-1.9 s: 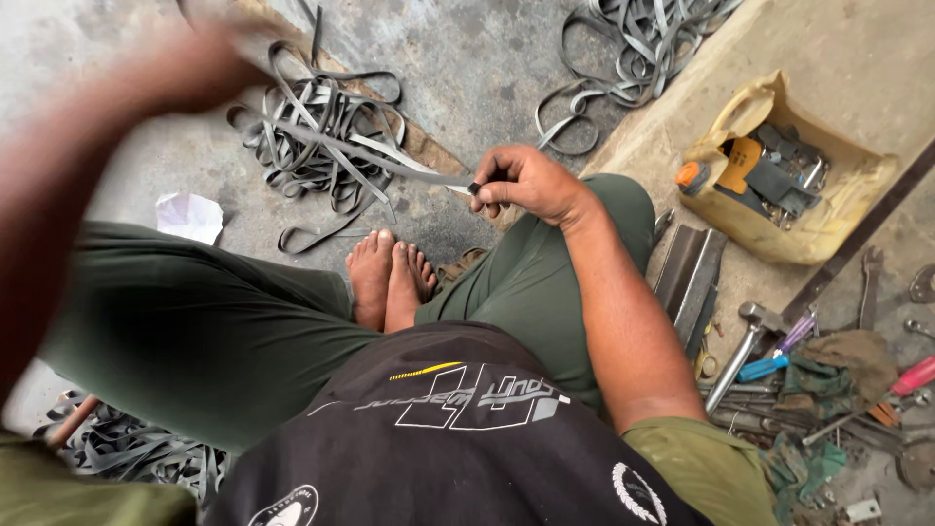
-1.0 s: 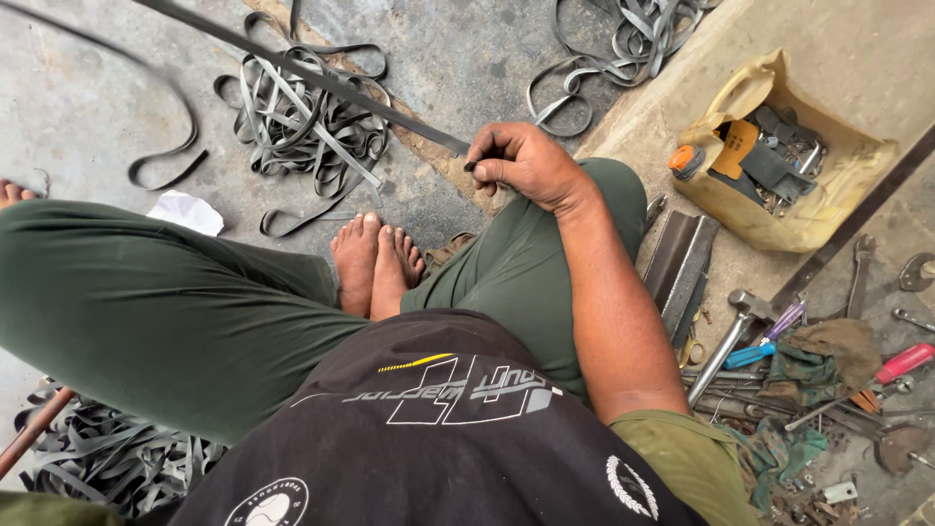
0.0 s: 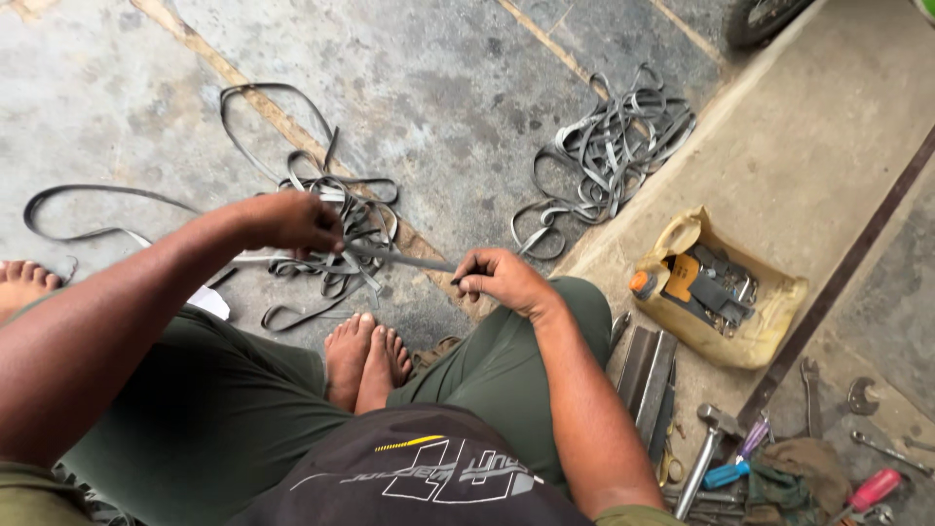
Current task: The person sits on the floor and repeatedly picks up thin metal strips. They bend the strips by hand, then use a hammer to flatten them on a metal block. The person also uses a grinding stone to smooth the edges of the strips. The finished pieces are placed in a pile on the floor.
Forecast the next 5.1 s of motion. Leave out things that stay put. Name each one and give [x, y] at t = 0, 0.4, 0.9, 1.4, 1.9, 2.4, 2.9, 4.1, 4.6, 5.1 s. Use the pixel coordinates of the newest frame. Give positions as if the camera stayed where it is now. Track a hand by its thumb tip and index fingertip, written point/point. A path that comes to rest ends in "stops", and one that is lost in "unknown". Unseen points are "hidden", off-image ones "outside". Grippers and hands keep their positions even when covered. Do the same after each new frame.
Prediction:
long thin gray strip: [397, 259] [396, 273] [444, 286] [464, 235] [448, 268] [486, 253] [488, 250] [485, 244] [492, 260] [483, 257]
left hand: [340, 248]/[331, 251] [339, 268]/[342, 263] [440, 288]/[436, 288] [440, 253]/[433, 256] [464, 252]/[457, 264] [479, 254]/[483, 258] [481, 254]/[484, 253] [481, 248]/[477, 246] [488, 258]/[485, 258] [486, 257]/[482, 255]
right hand: [463, 284]/[459, 279] [458, 295]/[453, 293] [450, 297]/[443, 291] [471, 240]/[470, 235] [499, 238]/[500, 232] [506, 246]/[504, 236] [503, 246]/[501, 235] [492, 248]/[492, 240] [502, 243]/[499, 260] [492, 247]/[493, 256]

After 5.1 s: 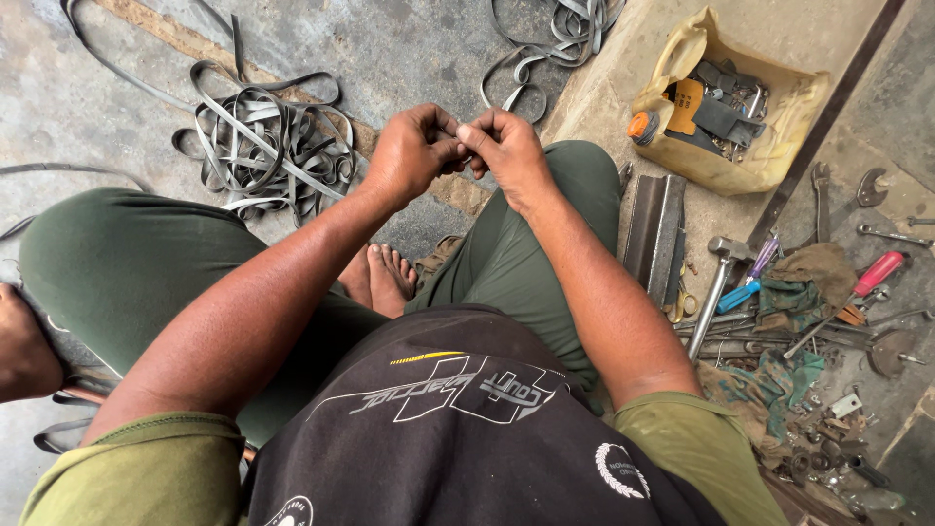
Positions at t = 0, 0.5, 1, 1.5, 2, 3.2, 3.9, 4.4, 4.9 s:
long thin gray strip: [459, 142] [472, 142] [452, 136] [455, 155] [472, 142] [464, 142] [465, 174] [458, 183] [457, 177]
gray sanding block with wooden core: [676, 264] [676, 264] [676, 264] [676, 264] [676, 264] [676, 264] [676, 264] [676, 264] [659, 254]
left hand: [462, 140]/[457, 139] [465, 144]/[459, 139] [456, 142]/[446, 126] [452, 111]/[470, 136] [466, 143]/[470, 163] [457, 144]/[465, 158] [465, 174]/[464, 187] [452, 192]/[452, 200] [451, 185]/[455, 177]
right hand: [466, 126]/[470, 136] [479, 114]/[476, 138] [462, 130]/[464, 135] [462, 137]/[466, 141] [480, 119]/[481, 132] [470, 120]/[472, 137] [475, 155]/[482, 157] [616, 181]/[619, 174] [651, 254]/[670, 246]

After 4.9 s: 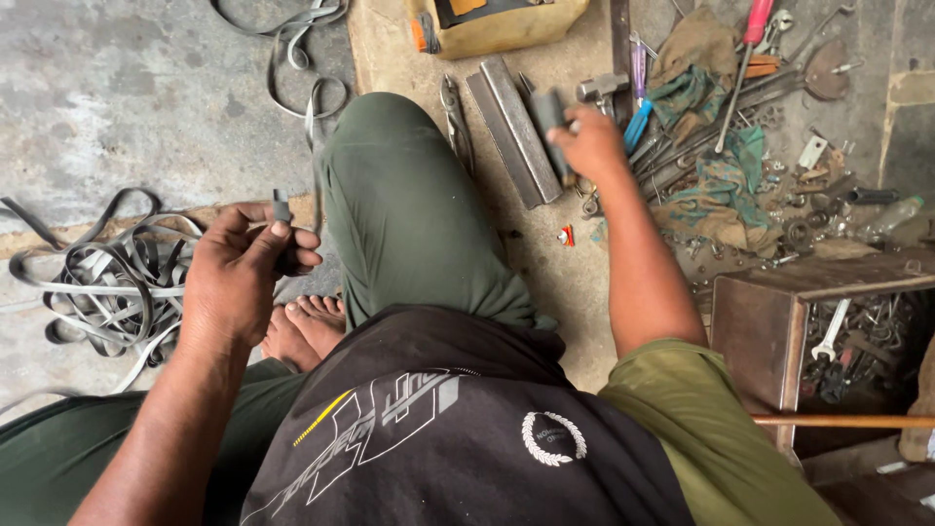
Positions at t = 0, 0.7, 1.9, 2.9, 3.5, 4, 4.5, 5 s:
long thin gray strip: [280, 210] [319, 269] [298, 234] [327, 226] [309, 212] [302, 216] [303, 231] [322, 230]
gray sanding block with wooden core: [554, 131] [372, 143] [314, 257] [313, 175] [325, 187] [334, 257] [317, 281] [307, 211]
left hand: [279, 222]/[281, 211] [312, 241]/[307, 186] [305, 229]/[303, 216] [328, 233]/[332, 222] [313, 235]/[314, 218] [303, 236]/[309, 215] [315, 240]/[321, 215] [322, 234]/[324, 215]
right hand: [551, 134]/[564, 114] [405, 114]/[359, 116] [319, 222]/[318, 147] [320, 150]/[328, 79] [332, 158]/[338, 87] [336, 196]/[337, 130] [313, 225]/[307, 151] [314, 179]/[313, 110]

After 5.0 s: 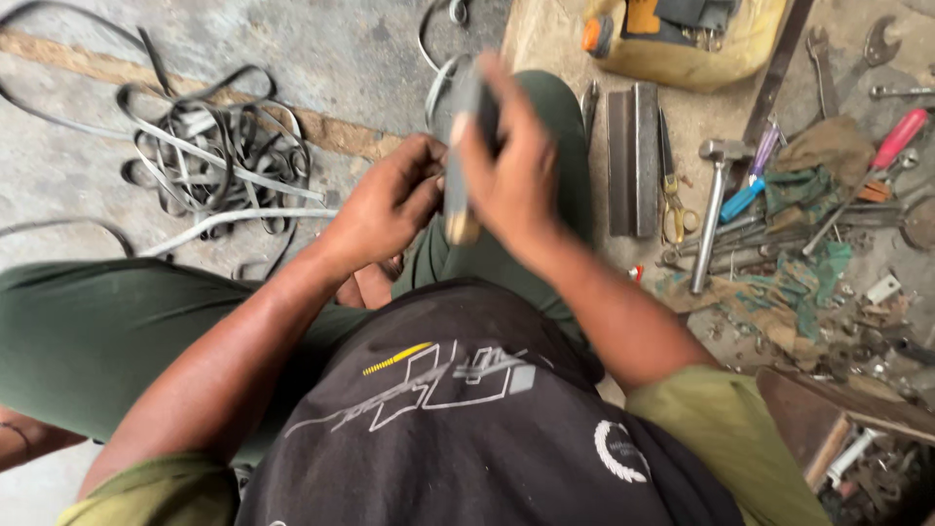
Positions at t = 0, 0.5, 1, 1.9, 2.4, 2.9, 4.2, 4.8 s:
long thin gray strip: [440, 175] [448, 172] [450, 170] [453, 180] [442, 184] [431, 148] [454, 168] [440, 183]
gray sanding block with wooden core: [469, 150] [485, 106] [505, 85] [521, 91] [560, 100] [677, 130] [688, 153] [688, 153]
left hand: [438, 179]/[448, 163] [444, 184]/[451, 173] [440, 181]/[446, 171] [433, 189]/[448, 170] [424, 194]/[437, 170] [423, 167]/[431, 137] [447, 177]/[452, 184] [445, 191]/[444, 198]
right hand: [466, 125]/[498, 62] [482, 85]/[520, 20] [493, 83]/[540, 26] [498, 66]/[550, 5] [555, 88]/[599, 43] [658, 126]/[701, 85] [467, 139]/[462, 161] [449, 165]/[468, 178]

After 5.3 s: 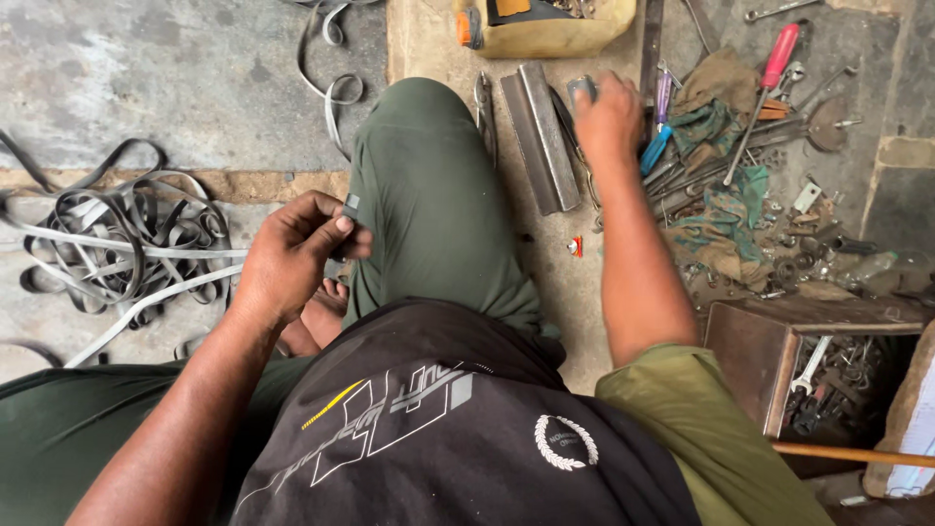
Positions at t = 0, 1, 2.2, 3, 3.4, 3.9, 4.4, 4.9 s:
long thin gray strip: [351, 209] [335, 191] [356, 199] [361, 207] [356, 207] [360, 202] [348, 191] [266, 225]
gray sanding block with wooden core: [583, 105] [378, 213] [365, 112] [363, 131] [363, 148] [365, 119] [388, 123] [480, 89]
left hand: [347, 220]/[351, 220] [331, 202]/[336, 191] [346, 208]/[352, 191] [357, 216]/[367, 194] [357, 211]/[361, 189] [350, 213]/[355, 197] [343, 211]/[351, 190] [254, 197]/[258, 168]
right hand: [572, 86]/[590, 76] [385, 207]/[406, 111] [369, 109]/[405, 35] [367, 118]/[400, 42] [370, 134]/[398, 59] [361, 108]/[400, 19] [385, 110]/[421, 40] [483, 83]/[517, 22]

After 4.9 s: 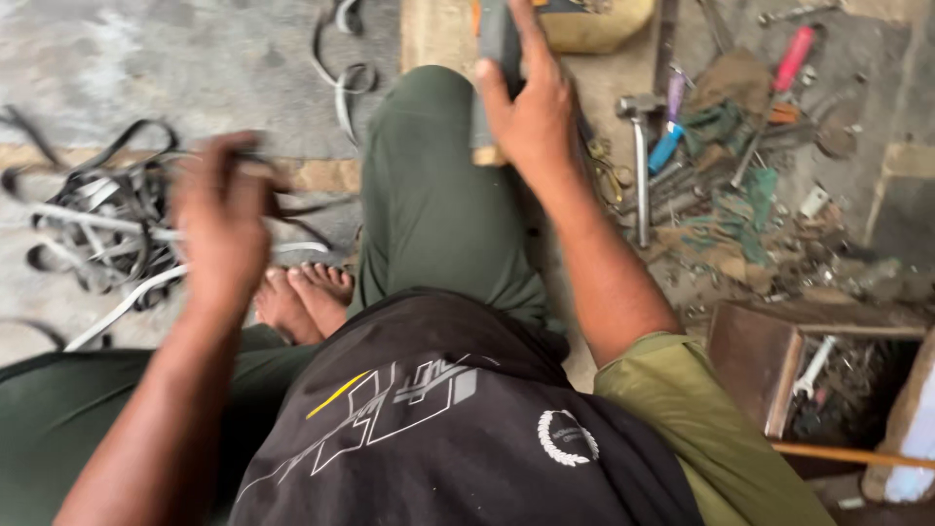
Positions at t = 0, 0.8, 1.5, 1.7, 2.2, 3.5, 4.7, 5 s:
long thin gray strip: [278, 209] [366, 181] [370, 180] [371, 176] [378, 195] [375, 181] [455, 163] [454, 158]
gray sanding block with wooden core: [495, 80] [598, 108] stops
small red glue tube: [572, 246] [572, 246] [572, 246] [572, 246] hidden [573, 245] [487, 147] [488, 145]
left hand: [267, 181]/[271, 151] [360, 193]/[350, 135] [370, 191]/[373, 201] [365, 190]/[374, 197] [368, 206]/[373, 217] [363, 197]/[370, 206] [445, 174]/[451, 180] [444, 167]/[450, 174]
right hand: [497, 76]/[533, 15] [381, 172]/[369, 162] [384, 170]/[383, 163] [396, 160]/[389, 149] [455, 96]/[470, 47] [568, 243]/[586, 224] [473, 157]/[471, 133] [474, 153]/[470, 137]

